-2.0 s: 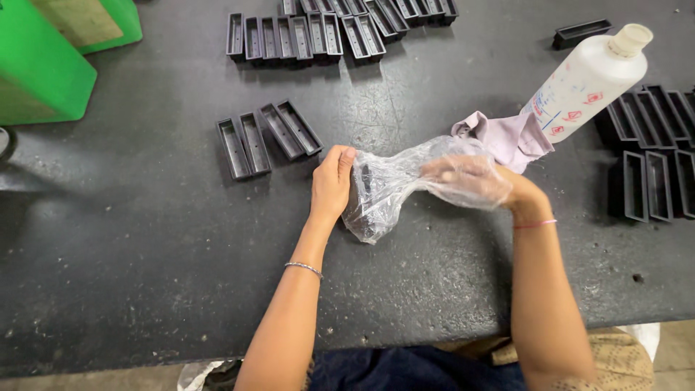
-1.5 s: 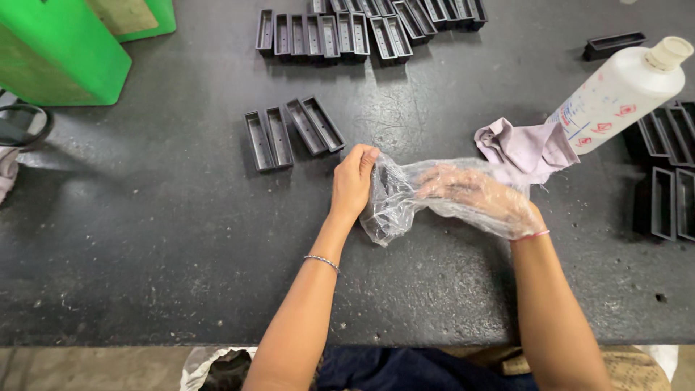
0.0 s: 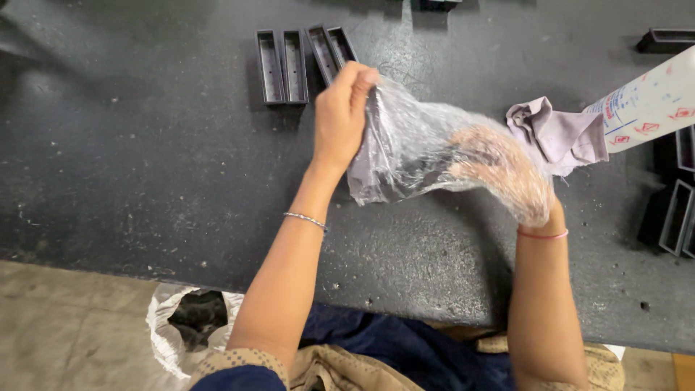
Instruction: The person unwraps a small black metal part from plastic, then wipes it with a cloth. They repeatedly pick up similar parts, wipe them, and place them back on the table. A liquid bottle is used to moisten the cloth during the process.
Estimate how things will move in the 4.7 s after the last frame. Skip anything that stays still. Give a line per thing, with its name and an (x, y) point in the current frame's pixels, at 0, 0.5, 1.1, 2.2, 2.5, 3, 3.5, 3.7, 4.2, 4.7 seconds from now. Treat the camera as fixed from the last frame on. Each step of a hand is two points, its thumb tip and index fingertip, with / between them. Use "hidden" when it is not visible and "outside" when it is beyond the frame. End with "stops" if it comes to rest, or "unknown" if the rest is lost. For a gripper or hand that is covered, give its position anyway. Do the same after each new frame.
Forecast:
clear plastic bag: (434, 147) (429, 156) (386, 125) (418, 178) (418, 183) (429, 165) (436, 178) (432, 184) (429, 178) (378, 132)
black rectangular metal part: (429, 172) (439, 157) (541, 101) (484, 94) stops
black rectangular metal part: (372, 141) (367, 148) (326, 134) (365, 173) (368, 181) (379, 174) (388, 182) (391, 184) (402, 175) (511, 120)
left hand: (371, 71)/(371, 76) (351, 77)/(350, 95) (280, 63)/(299, 84) (364, 102)/(364, 123) (365, 105)/(371, 128) (347, 101)/(358, 116) (373, 118)/(368, 123) (373, 118)/(370, 123) (362, 106)/(360, 113) (297, 80)/(296, 89)
right hand: (499, 144)/(478, 126) (459, 160)/(457, 144) (575, 111)/(584, 106) (436, 177)/(411, 147) (427, 177)/(412, 180) (432, 168)/(436, 102) (433, 168)/(422, 139) (425, 179)/(413, 149) (431, 175)/(419, 149) (540, 122)/(539, 123)

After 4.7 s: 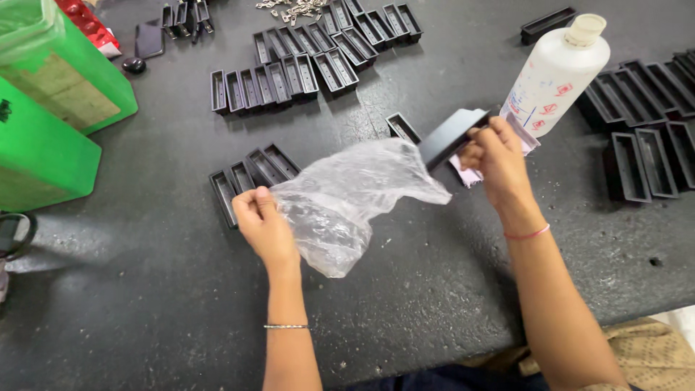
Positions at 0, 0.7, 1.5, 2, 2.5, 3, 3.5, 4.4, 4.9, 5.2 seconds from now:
clear plastic bag: (345, 199) (359, 253) (383, 225) (402, 248) (681, 313) hidden hidden hidden hidden hidden
black rectangular metal part: (453, 139) (414, 156) (395, 155) (395, 155) (395, 155) (395, 155) (395, 155) (400, 156) (370, 183) (371, 181)
light purple cloth: (519, 139) (519, 139) (519, 139) (519, 139) (519, 139) (519, 139) (519, 139) (519, 139) (519, 139) (489, 136)
left hand: (261, 190)/(264, 195) (277, 178)/(279, 188) (329, 183)/(325, 189) (376, 257)/(392, 233) (360, 230)/(366, 219) (362, 234)/(368, 225) (409, 246)/(415, 239) (380, 174)/(377, 166) (354, 166)/(369, 162) (357, 164)/(371, 161)
right hand: (477, 132)/(476, 132) (407, 137)/(415, 126) (415, 209)/(412, 183) (442, 282)/(427, 232) outside (637, 320)/(634, 307) outside/(687, 172) (412, 182)/(422, 177) (436, 171)/(441, 161) (469, 157)/(486, 143)

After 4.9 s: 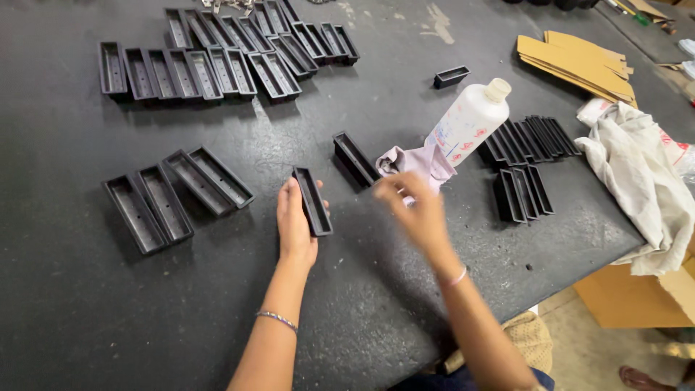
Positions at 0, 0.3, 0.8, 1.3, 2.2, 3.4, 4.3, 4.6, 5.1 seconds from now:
black rectangular metal part: (312, 201) (313, 199) (316, 202) (316, 202) (315, 203) (279, 209) (309, 202) stops
light purple cloth: (418, 165) (417, 162) (409, 208) (403, 198) (525, 136) (478, 66) (467, 145) (464, 167) (463, 168)
white plastic bottle: (468, 124) (468, 124) (468, 124) (468, 124) (468, 124) (460, 124) (489, 80) (495, 111) (501, 118)
left hand: (290, 181)/(303, 178) (293, 179)/(306, 177) (298, 180)/(309, 177) (298, 179)/(309, 178) (297, 182)/(307, 180) (256, 184)/(279, 181) (290, 180)/(304, 180) stops
right hand: (377, 192)/(381, 183) (396, 179)/(409, 168) (451, 168)/(441, 173) (412, 230)/(415, 212) (538, 133)/(563, 105) (461, 81)/(480, 72) (547, 59)/(541, 57) (498, 131)/(492, 111) (467, 142)/(465, 124)

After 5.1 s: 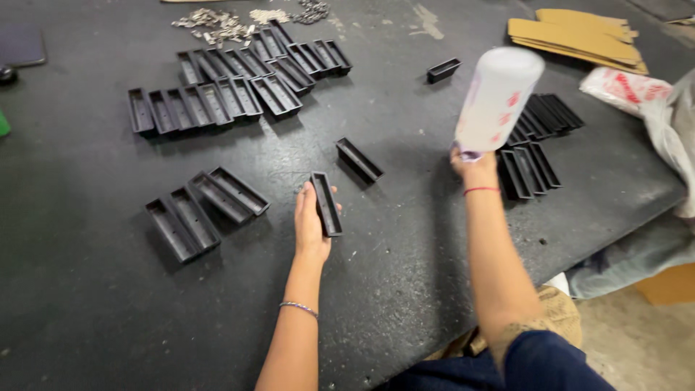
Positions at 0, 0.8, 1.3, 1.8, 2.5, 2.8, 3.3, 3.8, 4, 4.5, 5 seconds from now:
black rectangular metal part: (326, 204) (323, 202) (320, 207) (328, 212) (319, 205) (336, 216) (333, 219) (322, 204) (321, 208) (327, 220) (304, 208)
light purple cloth: (469, 155) (500, 43) (359, 193) (342, 165) (326, 213) (330, 156) (319, 191) (325, 246) (350, 233) (330, 178) (320, 258)
white plastic bottle: (497, 100) (449, 107) stops
left hand: (306, 185)/(319, 182) (303, 177)/(322, 181) (299, 182)/(314, 178) (306, 185)/(320, 178) (297, 185)/(310, 179) (317, 183)/(327, 177) (313, 186)/(320, 178) (300, 185)/(312, 177) (298, 181)/(312, 176) (305, 187)/(319, 180) (285, 183)/(309, 191)
right hand: (469, 128)/(464, 112) (490, 50)/(496, 47) (369, 176)/(361, 169) (349, 188)/(347, 171) (331, 232)/(329, 224) (336, 178)/(333, 166) (333, 211)/(324, 205) (347, 261)/(338, 257) (372, 247)/(360, 243) (335, 204)/(328, 186) (337, 287)/(325, 269)

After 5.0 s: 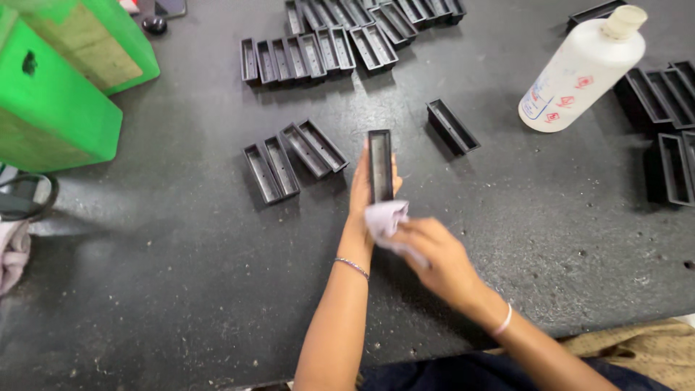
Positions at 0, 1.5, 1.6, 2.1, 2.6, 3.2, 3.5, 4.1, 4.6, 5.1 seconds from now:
black rectangular metal part: (380, 171) (402, 184) (401, 177) (405, 178) (389, 175) (368, 172) (365, 170) (363, 170) (373, 178) (390, 188)
light purple cloth: (388, 224) (406, 118) (428, 107) (405, 116) (390, 220) (497, 130) (496, 130) (498, 129) (450, 159) (428, 179)
left hand: (366, 143)/(388, 154) (385, 148)/(397, 143) (385, 148)/(398, 141) (386, 143)/(400, 139) (372, 147)/(385, 142) (349, 145)/(370, 150) (343, 146)/(362, 152) (342, 146)/(367, 152) (363, 154)/(389, 150) (388, 161)/(411, 148)
right hand: (399, 255)/(390, 236) (403, 149)/(399, 130) (419, 129)/(422, 116) (422, 146)/(410, 130) (428, 237)/(401, 234) (502, 135)/(507, 120) (499, 136)/(505, 123) (500, 133)/(504, 120) (449, 162)/(450, 145) (420, 180)/(424, 159)

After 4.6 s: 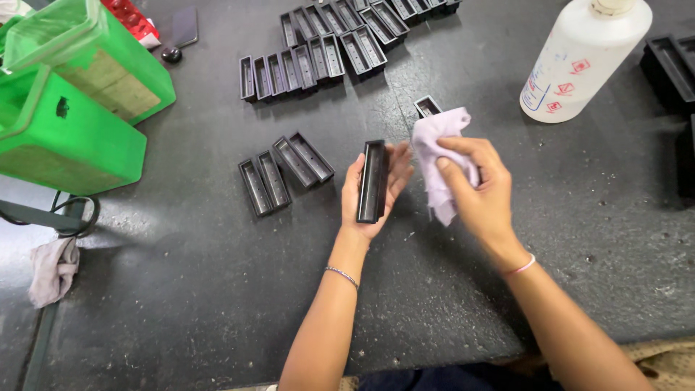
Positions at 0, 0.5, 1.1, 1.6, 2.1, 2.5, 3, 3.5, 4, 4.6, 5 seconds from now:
black rectangular metal part: (372, 181) (389, 192) (352, 179) (355, 178) (391, 185) (397, 186) (394, 181) (392, 173) (412, 171) (410, 178) (418, 172)
light purple cloth: (441, 161) (421, 182) (407, 283) (412, 239) (453, 170) (457, 168) (456, 167) (461, 168) (467, 156) (403, 145) (454, 219)
left hand: (361, 158)/(387, 153) (384, 165)/(408, 149) (339, 156)/(357, 134) (343, 156)/(363, 133) (373, 154)/(394, 137) (380, 156)/(398, 138) (382, 158)/(390, 137) (369, 151)/(385, 147) (381, 146)/(406, 144) (388, 149)/(414, 139) (386, 149)/(411, 136)
right hand: (439, 164)/(440, 146) (412, 184)/(417, 161) (412, 298)/(390, 292) (415, 243)/(395, 226) (455, 161)/(451, 141) (457, 158)/(454, 138) (458, 158)/(455, 139) (461, 157)/(458, 139) (464, 150)/(468, 129) (395, 165)/(393, 144) (445, 237)/(444, 219)

